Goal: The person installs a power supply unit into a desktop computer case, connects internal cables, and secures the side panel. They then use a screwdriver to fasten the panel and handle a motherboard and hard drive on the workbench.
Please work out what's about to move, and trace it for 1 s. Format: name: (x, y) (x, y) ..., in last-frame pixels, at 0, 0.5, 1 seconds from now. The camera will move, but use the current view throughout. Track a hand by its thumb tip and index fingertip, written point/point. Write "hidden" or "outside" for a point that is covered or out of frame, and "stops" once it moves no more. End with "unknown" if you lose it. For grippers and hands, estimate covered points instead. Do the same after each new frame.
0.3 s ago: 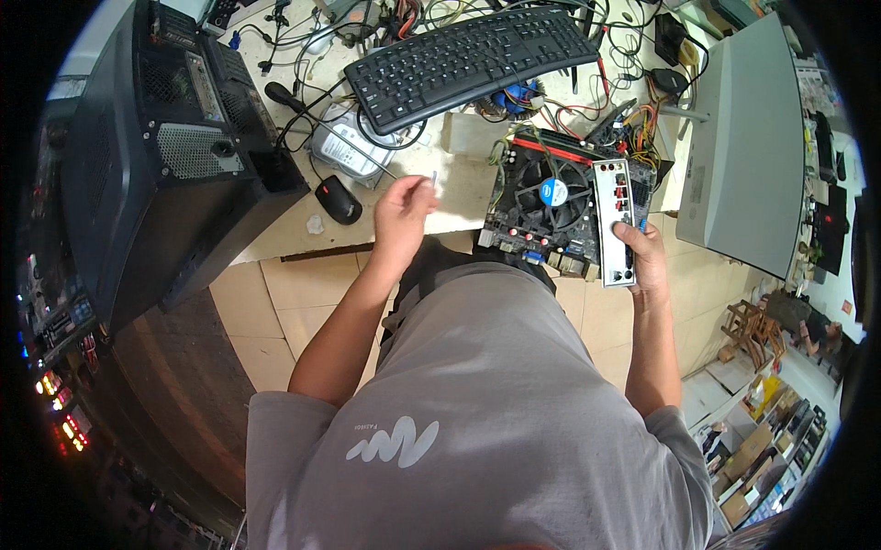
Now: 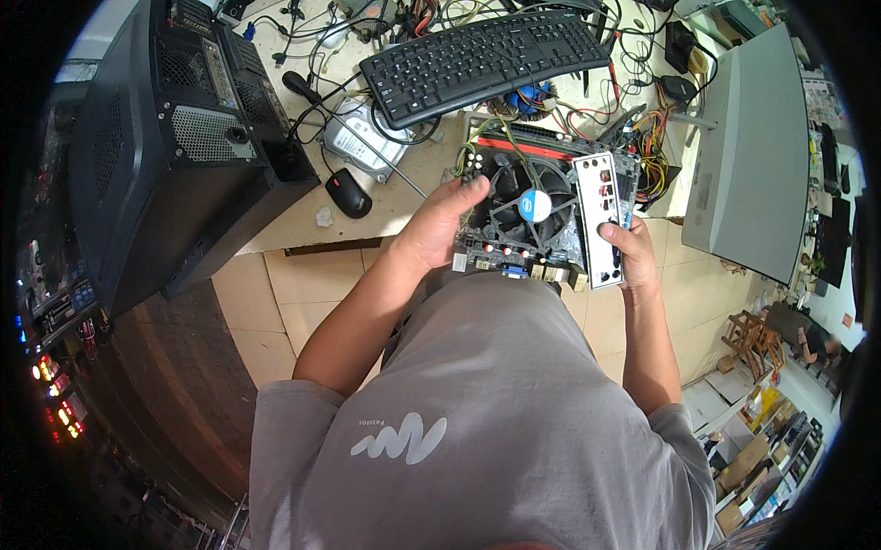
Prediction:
motherboard with CPU fan: (540, 208) (521, 206) (507, 200)
metal I/O shield plate: (599, 217) (586, 210) (573, 209)
left hand: (482, 175)/(506, 176) (467, 210)/(481, 192) (443, 208)/(466, 186)
right hand: (604, 227)/(597, 211) (588, 224)/(590, 195) (583, 220)/(588, 192)

